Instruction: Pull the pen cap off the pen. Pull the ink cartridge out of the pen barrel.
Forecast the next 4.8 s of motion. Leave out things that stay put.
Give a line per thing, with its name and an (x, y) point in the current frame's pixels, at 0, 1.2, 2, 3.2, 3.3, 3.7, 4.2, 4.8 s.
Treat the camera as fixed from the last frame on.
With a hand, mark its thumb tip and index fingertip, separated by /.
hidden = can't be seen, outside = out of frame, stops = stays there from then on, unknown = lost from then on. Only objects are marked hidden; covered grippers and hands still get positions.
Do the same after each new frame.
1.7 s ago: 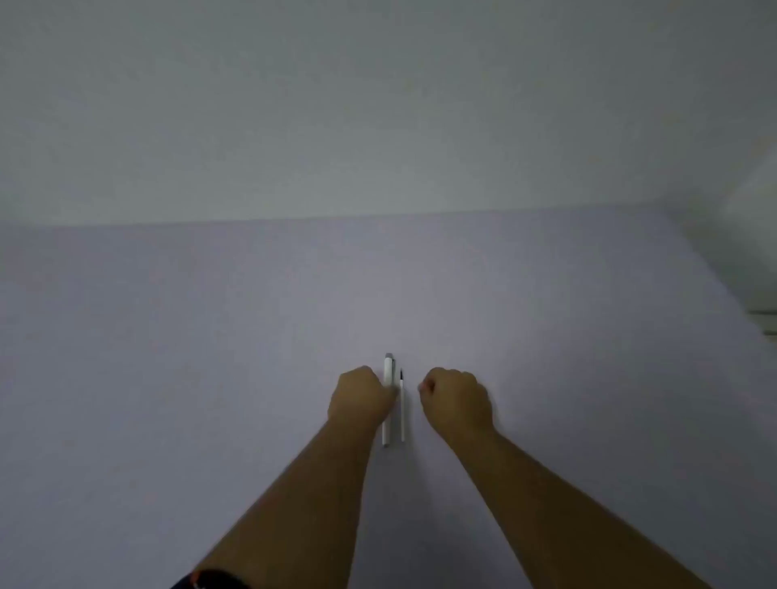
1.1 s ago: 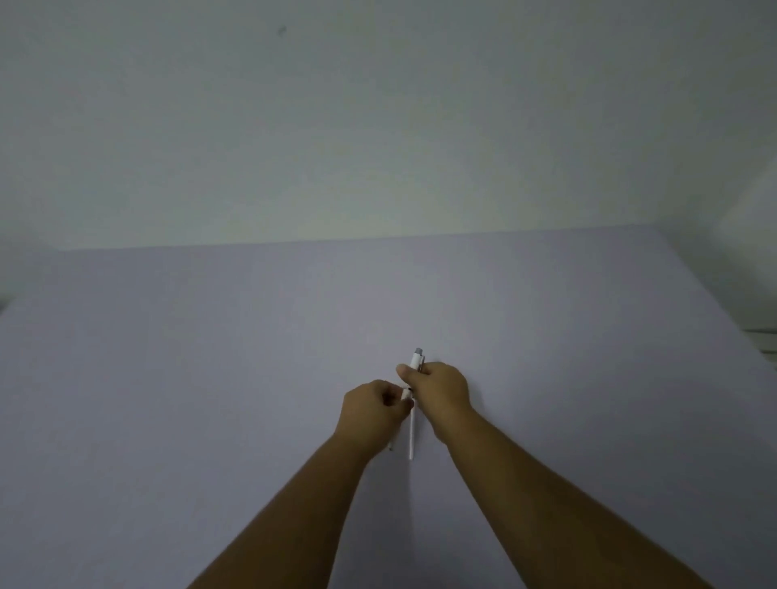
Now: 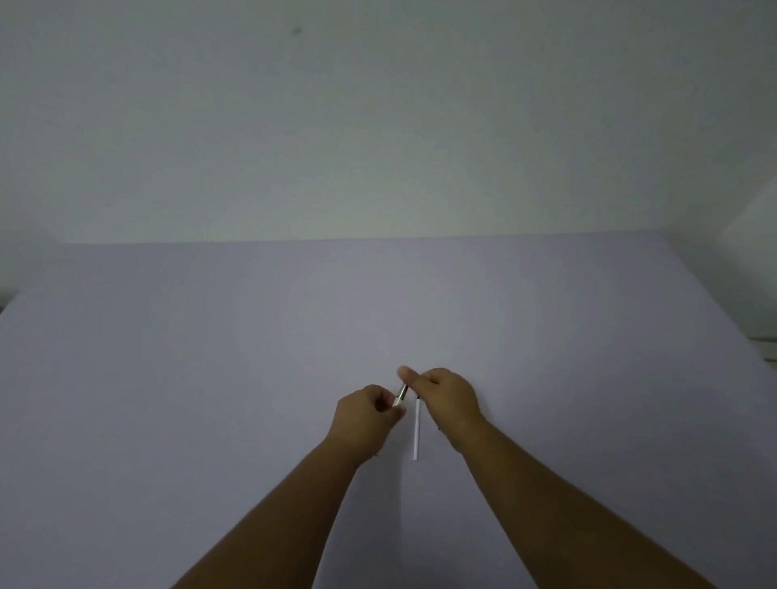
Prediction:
white pen barrel: (395, 406) (391, 409) (393, 403) (391, 398) (393, 398) (386, 414) (377, 419) (386, 419)
metal pen tip section: (403, 391) (407, 406) (406, 403) (431, 362) (438, 353) (424, 369) (450, 413) (448, 414)
left hand: (401, 401)/(395, 407) (393, 402)/(392, 406) (394, 397)/(393, 400) (398, 394)/(401, 383) (398, 394)/(401, 385) (397, 389)/(401, 382) (385, 400)/(389, 392) (396, 399)/(400, 391)
right hand: (401, 367)/(420, 393) (403, 390)/(411, 402) (403, 394)/(406, 396) (419, 369)/(416, 363) (425, 354)/(423, 354) (413, 369)/(411, 372) (452, 409)/(451, 420) (435, 374)/(432, 378)

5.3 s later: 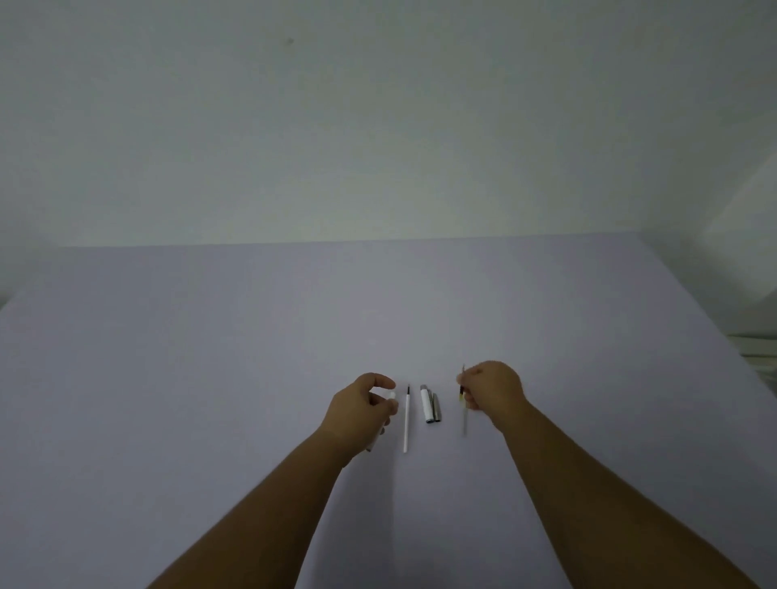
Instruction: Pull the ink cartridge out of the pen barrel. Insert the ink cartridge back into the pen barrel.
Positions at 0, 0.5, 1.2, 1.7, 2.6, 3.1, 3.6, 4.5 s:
white pen barrel: (384, 417) (385, 412) (357, 420) (370, 417) (396, 399) (384, 402) (382, 406) (389, 400)
metal pen tip section: (437, 408) (437, 408) (437, 408) (437, 408) (437, 408) (436, 408) (439, 400) (414, 367)
clear ink cartridge with dark ink: (464, 400) (451, 409) (444, 406) stops
white ink cartridge: (407, 419) (407, 419) (394, 407) (402, 382) (409, 379) (396, 380) (394, 385) (400, 385)
left hand: (394, 398)/(394, 385) (389, 413)/(391, 403) (361, 422)/(360, 415) (374, 422)/(376, 414) (404, 401)/(403, 388) (391, 403)/(393, 389) (388, 408)/(389, 394) (397, 403)/(395, 393)
right hand: (461, 378)/(460, 390) (451, 394)/(451, 409) (408, 428)/(406, 421) (403, 382)/(400, 390) (417, 361)/(415, 371) (439, 394)/(447, 409) (446, 396)/(453, 408) (413, 371)/(410, 368)

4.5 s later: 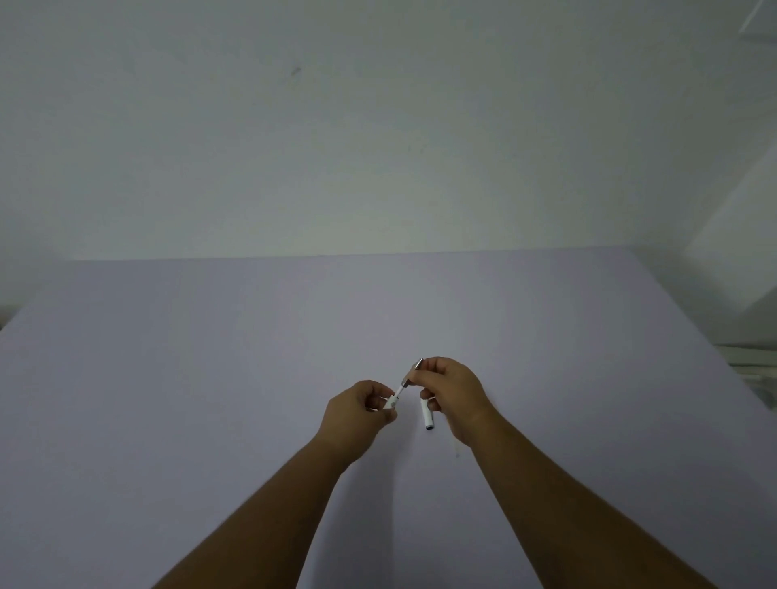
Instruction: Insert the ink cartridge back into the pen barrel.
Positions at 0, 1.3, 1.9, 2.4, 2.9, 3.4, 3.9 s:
white pen barrel: (388, 404) (393, 394) (393, 391) (390, 397) (384, 388) (388, 385) (392, 387)
right hand: (412, 376)/(409, 374) (396, 370)/(411, 385) (400, 375)/(408, 379) (396, 374)/(407, 389) (392, 367)/(399, 380) (398, 370)/(396, 370) (395, 361)/(401, 374)

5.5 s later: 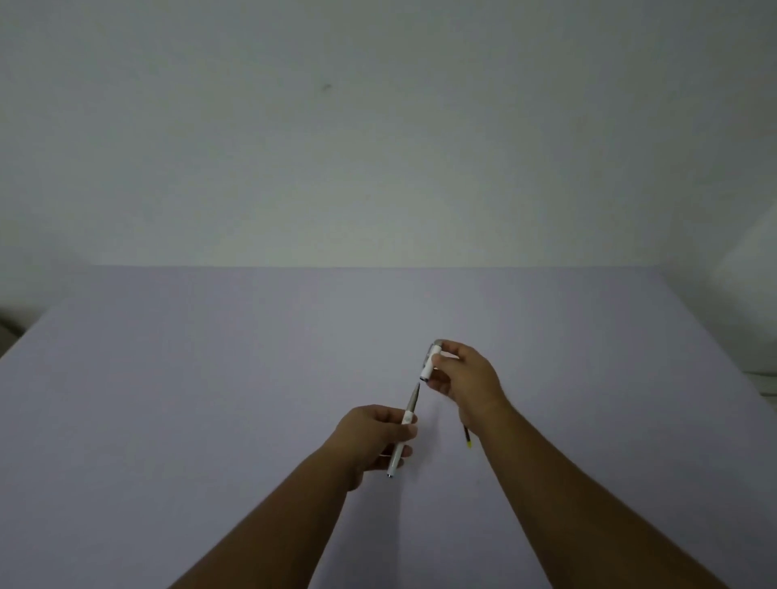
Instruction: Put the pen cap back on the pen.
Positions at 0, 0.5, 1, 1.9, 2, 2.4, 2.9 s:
white pen barrel: (399, 444) (403, 457) (406, 458) (417, 458) stops
white pen cap: (431, 361) (421, 399) (420, 401) (414, 411) stops
clear ink cartridge with dark ink: (467, 435) hidden hidden (443, 435) stops
right hand: (434, 357)/(432, 344) (425, 395)/(419, 382) (423, 395)/(418, 384) (444, 429)/(441, 428) (441, 429)/(439, 429) (436, 432)/(436, 433) (434, 430)/(439, 436)

